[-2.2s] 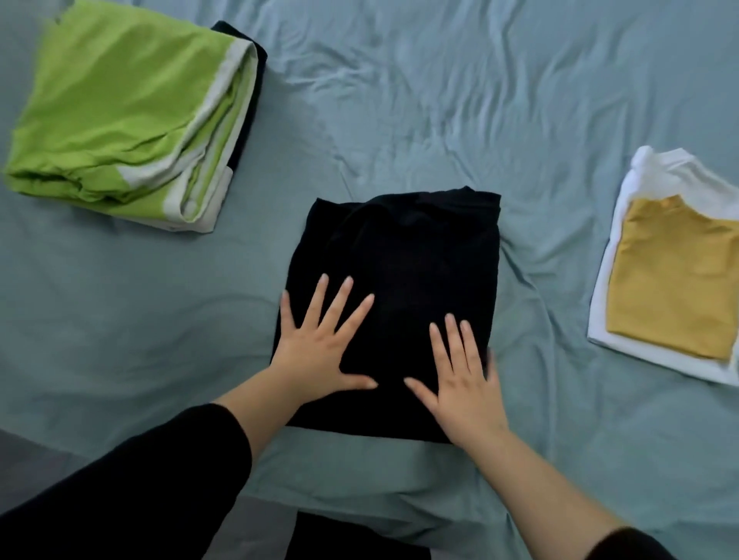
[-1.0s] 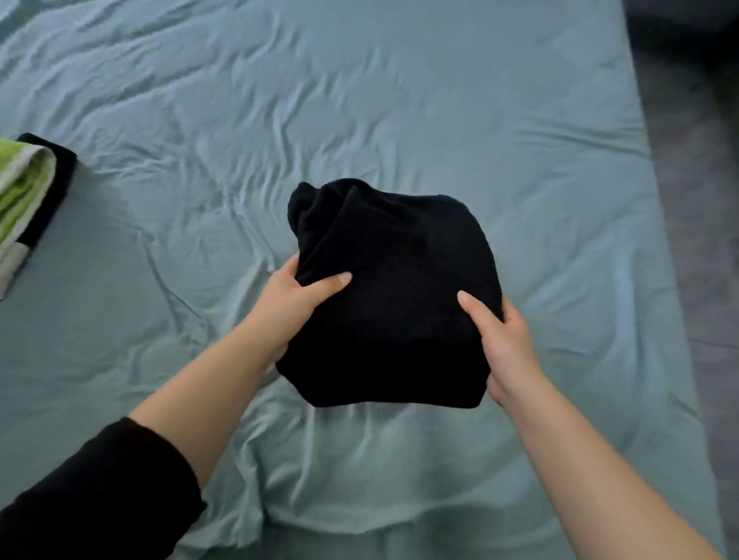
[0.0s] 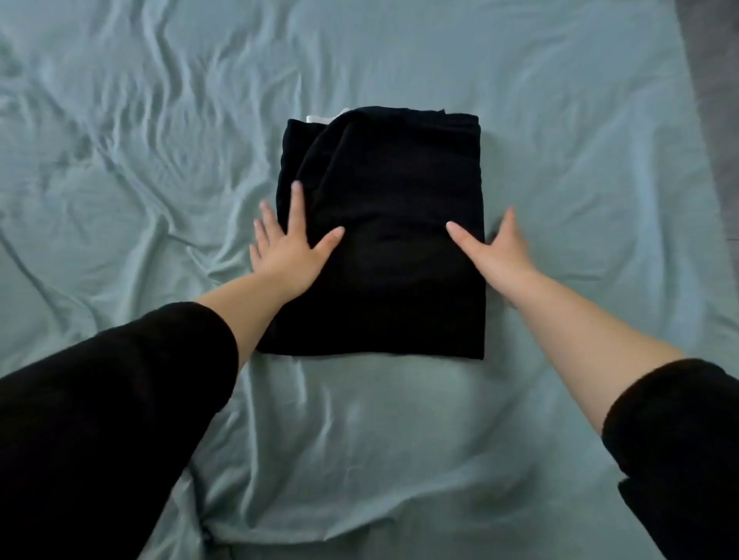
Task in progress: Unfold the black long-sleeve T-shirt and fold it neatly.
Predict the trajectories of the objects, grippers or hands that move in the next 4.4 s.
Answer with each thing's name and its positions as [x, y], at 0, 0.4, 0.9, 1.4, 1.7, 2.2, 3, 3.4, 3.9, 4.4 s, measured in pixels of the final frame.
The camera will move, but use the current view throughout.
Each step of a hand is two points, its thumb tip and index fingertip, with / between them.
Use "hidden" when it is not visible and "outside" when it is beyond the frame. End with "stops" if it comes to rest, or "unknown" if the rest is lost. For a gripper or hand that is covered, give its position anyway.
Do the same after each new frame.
folded black long-sleeve T-shirt: [381, 237] [386, 240] [385, 474] outside hidden hidden hidden hidden hidden hidden
stack of folded white and yellow tops: [323, 118] [321, 125] [362, 325] hidden hidden hidden hidden hidden hidden hidden
left hand: [343, 229]/[291, 185] [364, 227]/[328, 219] [354, 455]/[336, 429] outside/[373, 520] unknown
right hand: [446, 225]/[501, 208] [432, 239]/[430, 254] [447, 501]/[429, 500] outside unknown

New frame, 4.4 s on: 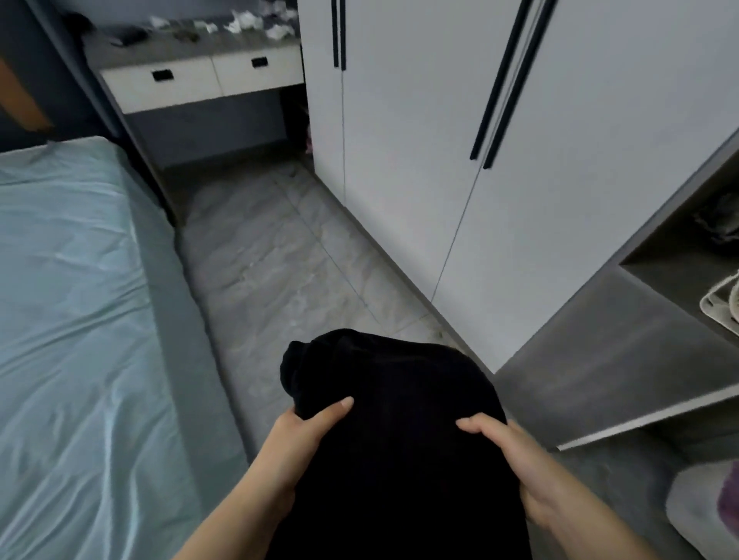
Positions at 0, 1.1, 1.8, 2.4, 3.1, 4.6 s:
folded black long-sleeve T-shirt: [401, 441] [236, 198] [149, 136] [110, 120] [57, 153] [86, 220]
left hand: [354, 398]/[343, 397] [195, 181]/[197, 198] [115, 123]/[119, 141] [80, 122]/[88, 138] [30, 163]/[38, 179] [92, 219]/[68, 228]
right hand: [459, 434]/[456, 426] [257, 172]/[265, 191] [170, 119]/[184, 141] [123, 103]/[135, 123] [57, 140]/[62, 151] [90, 219]/[71, 224]

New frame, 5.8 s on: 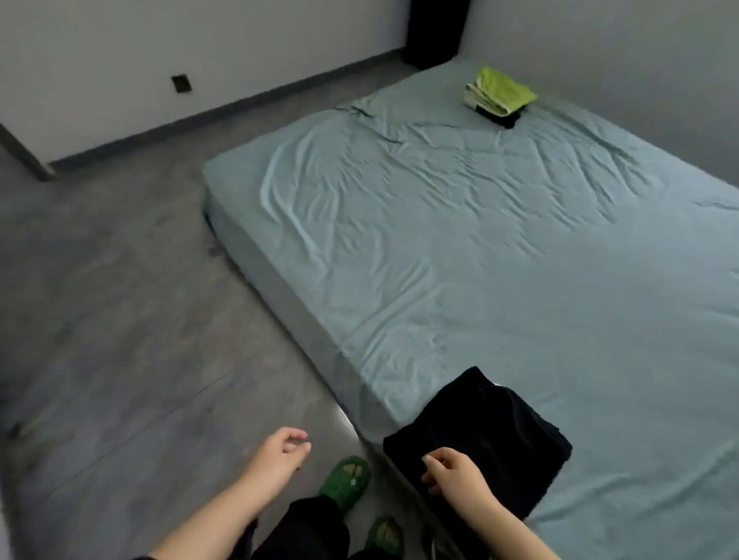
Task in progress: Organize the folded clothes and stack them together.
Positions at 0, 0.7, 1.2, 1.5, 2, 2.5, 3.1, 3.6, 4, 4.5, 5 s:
left hand: [304, 452]/[304, 445] [64, 491]/[73, 486] [36, 327]/[38, 325] [49, 269]/[47, 265] outside [14, 116]/[15, 118] [90, 64]/[93, 68] [162, 28]/[165, 33] [216, 18]/[219, 24] [270, 3]/[271, 7] outside
right hand: [427, 460]/[422, 470] [186, 382]/[184, 389] [216, 297]/[212, 304] [178, 232]/[175, 231] [91, 156]/[97, 160] [136, 135]/[135, 136] [171, 58]/[171, 61] [203, 62]/[200, 64] [243, 64]/[241, 68] [312, 17]/[310, 20] [335, 24]/[333, 24]

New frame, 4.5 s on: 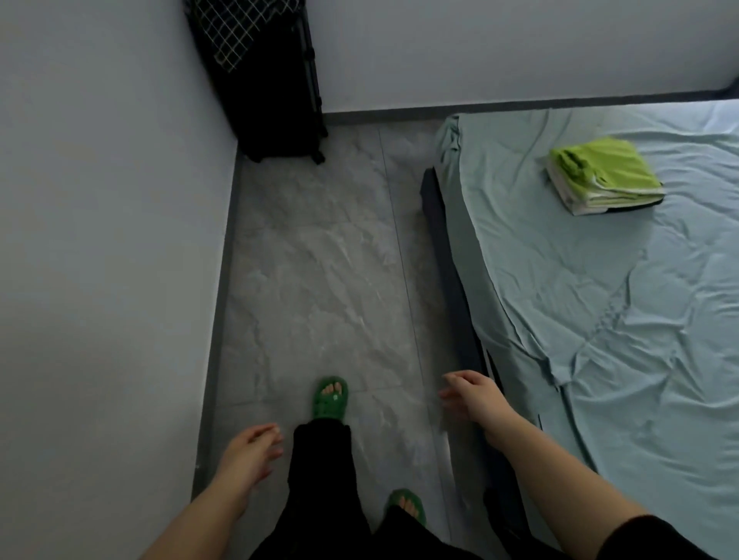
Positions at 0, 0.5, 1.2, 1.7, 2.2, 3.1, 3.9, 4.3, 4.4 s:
stack of folded pants, lime green on top: [605, 176] [605, 176] [605, 176] [605, 176] [605, 176] [593, 181] [536, 191] stops
left hand: [276, 429]/[280, 427] [297, 260]/[301, 261] [403, 161]/[403, 167] [472, 122]/[470, 128] [540, 114]/[540, 119] [574, 169]/[564, 173] [544, 188]/[559, 184] [542, 175]/[521, 169] [539, 180]/[519, 170]
right hand: [449, 376]/[443, 382] [454, 325]/[447, 327] [514, 215]/[509, 214] [544, 168]/[536, 173] [565, 180]/[555, 185] [586, 190]/[591, 210] [548, 195]/[568, 196] [555, 192]/[548, 223] [554, 190]/[548, 220]

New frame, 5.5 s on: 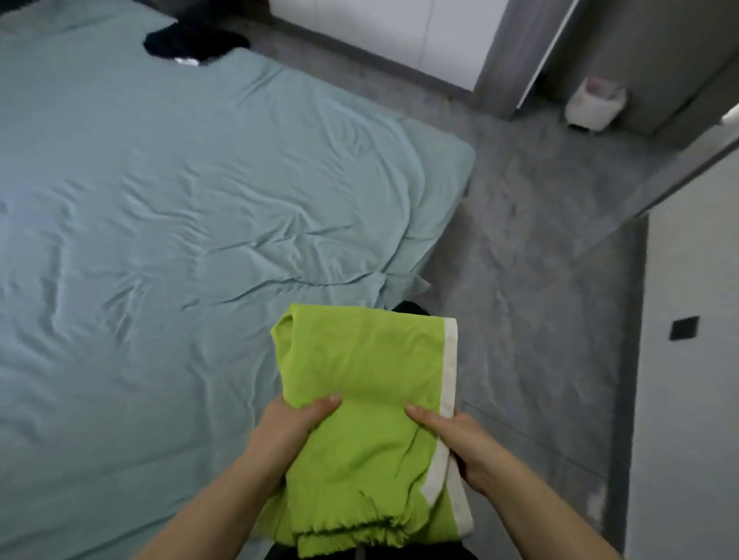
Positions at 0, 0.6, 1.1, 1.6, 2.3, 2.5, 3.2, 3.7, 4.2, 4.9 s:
stack of folded pants, lime green on top: [365, 425] [576, 313] [609, 163] [624, 85] [601, 19] outside outside outside outside outside
left hand: [339, 399]/[323, 389] [567, 283]/[517, 278] [606, 136]/[566, 154] [620, 61]/[586, 90] [593, 5]/[568, 29] outside/[553, 1] outside outside outside outside
right hand: [405, 414]/[406, 412] [610, 309]/[597, 313] [635, 174]/[628, 186] [647, 92]/[635, 108] [620, 14]/[607, 34] outside/[590, 7] outside outside outside outside

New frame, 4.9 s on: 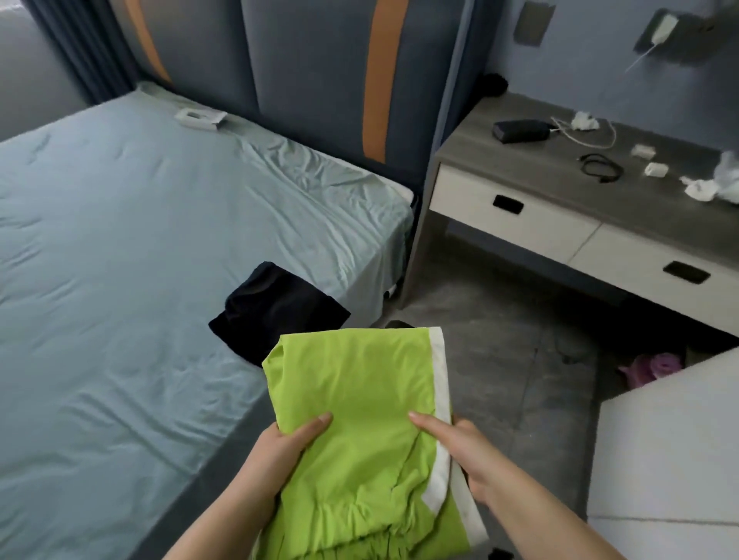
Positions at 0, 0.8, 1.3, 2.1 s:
stack of folded pants, lime green on top: [363, 443] [289, 281] [262, 281] [268, 312]
left hand: [333, 423]/[325, 420] [262, 274]/[258, 281] [236, 277]/[230, 299] [256, 310]/[235, 303]
right hand: [405, 417]/[408, 424] [314, 266]/[321, 274] [274, 258]/[277, 258] [270, 292]/[260, 282]

